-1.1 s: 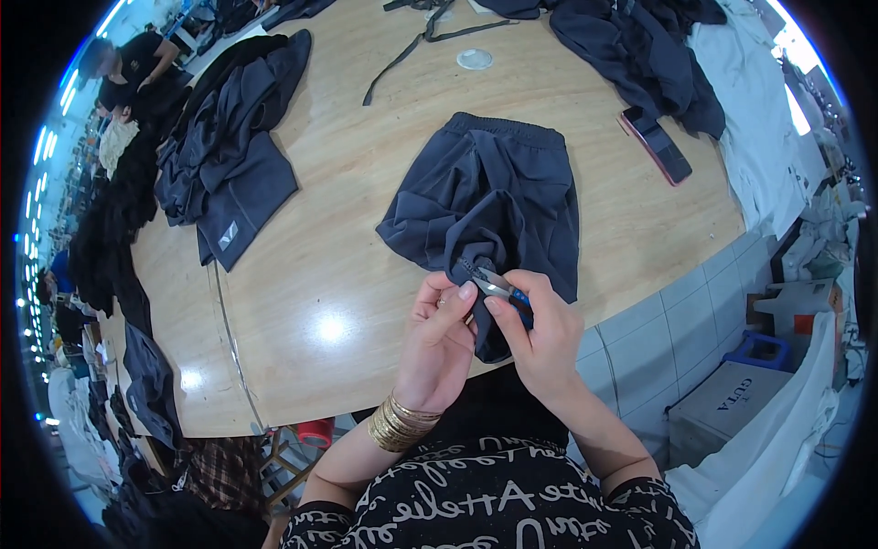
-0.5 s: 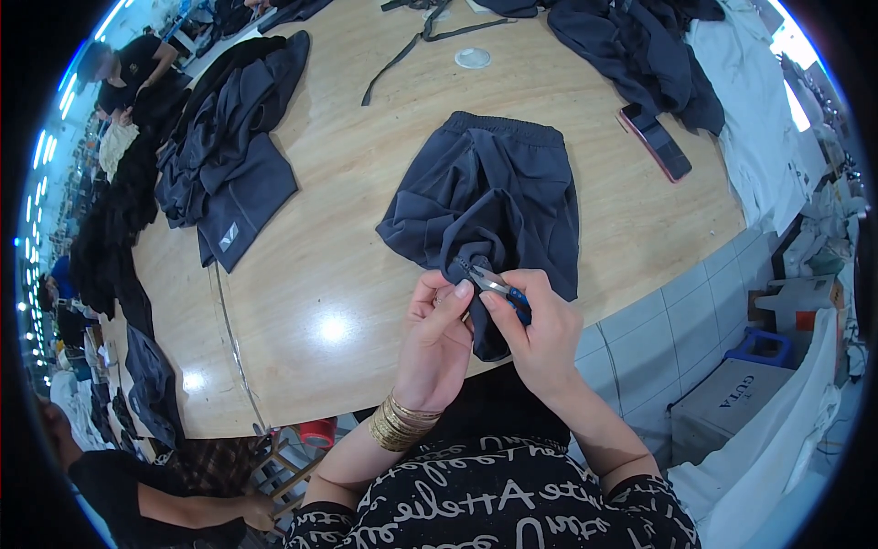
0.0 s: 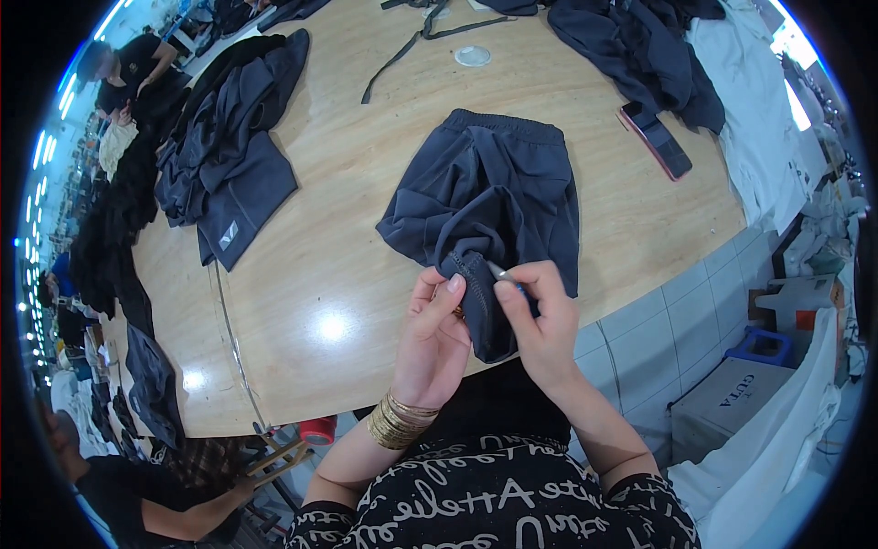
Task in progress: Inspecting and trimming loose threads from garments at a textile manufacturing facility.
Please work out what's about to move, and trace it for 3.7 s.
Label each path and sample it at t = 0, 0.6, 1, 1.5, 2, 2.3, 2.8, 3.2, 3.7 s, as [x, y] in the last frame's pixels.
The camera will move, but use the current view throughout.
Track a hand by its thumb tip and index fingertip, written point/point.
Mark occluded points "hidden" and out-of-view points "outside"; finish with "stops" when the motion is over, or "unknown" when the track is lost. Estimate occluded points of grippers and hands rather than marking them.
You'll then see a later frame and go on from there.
dark navy shorts: [487, 206] [483, 216] [471, 214] [462, 213] [433, 234] [426, 243] [423, 241] [448, 277] [450, 274]
blue-handled thread snips: [508, 279] [578, 246] [567, 257] [553, 296] [597, 269] [603, 203] [641, 221] [636, 232] [587, 200]
left hand: [453, 280]/[450, 266] [442, 282]/[437, 265] [357, 255]/[349, 232] [430, 303]/[454, 295] [346, 351]/[348, 346] [304, 311]/[298, 297] [270, 249]/[275, 230] [284, 304]/[280, 287] [327, 259]/[323, 262]
right hand: [492, 286]/[506, 279] [553, 220]/[562, 218] [527, 262]/[539, 261] [510, 291]/[538, 294] [570, 263]/[567, 262] [579, 201]/[588, 189] [604, 225]/[608, 226] [607, 239]/[607, 246] [566, 204]/[576, 215]

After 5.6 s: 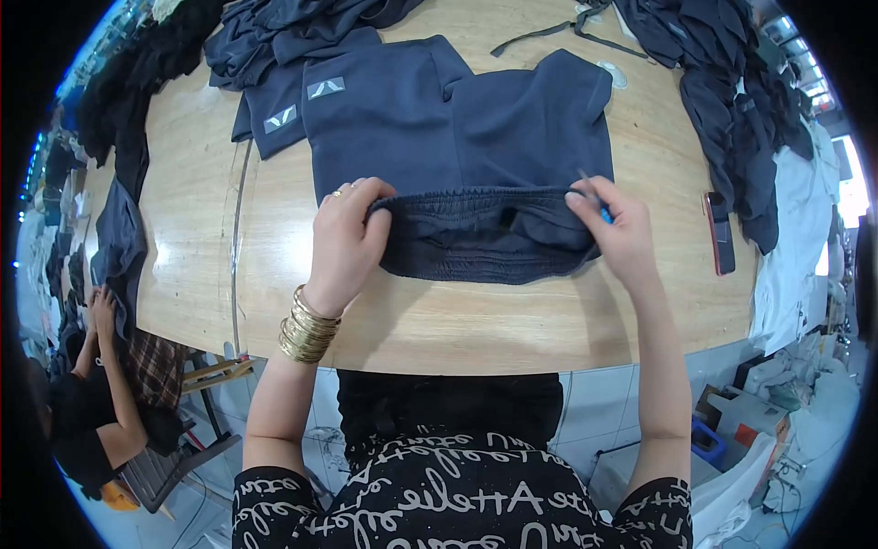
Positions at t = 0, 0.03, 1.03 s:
dark navy shorts: [460, 154] [460, 155] [464, 173]
blue-handled thread snips: [598, 206] [591, 207] [552, 316]
left hand: [378, 206]/[385, 200] [385, 207]/[391, 196] [446, 341]/[457, 320]
right hand: [576, 195]/[579, 197] [567, 200]/[573, 199] [552, 304]/[544, 284]

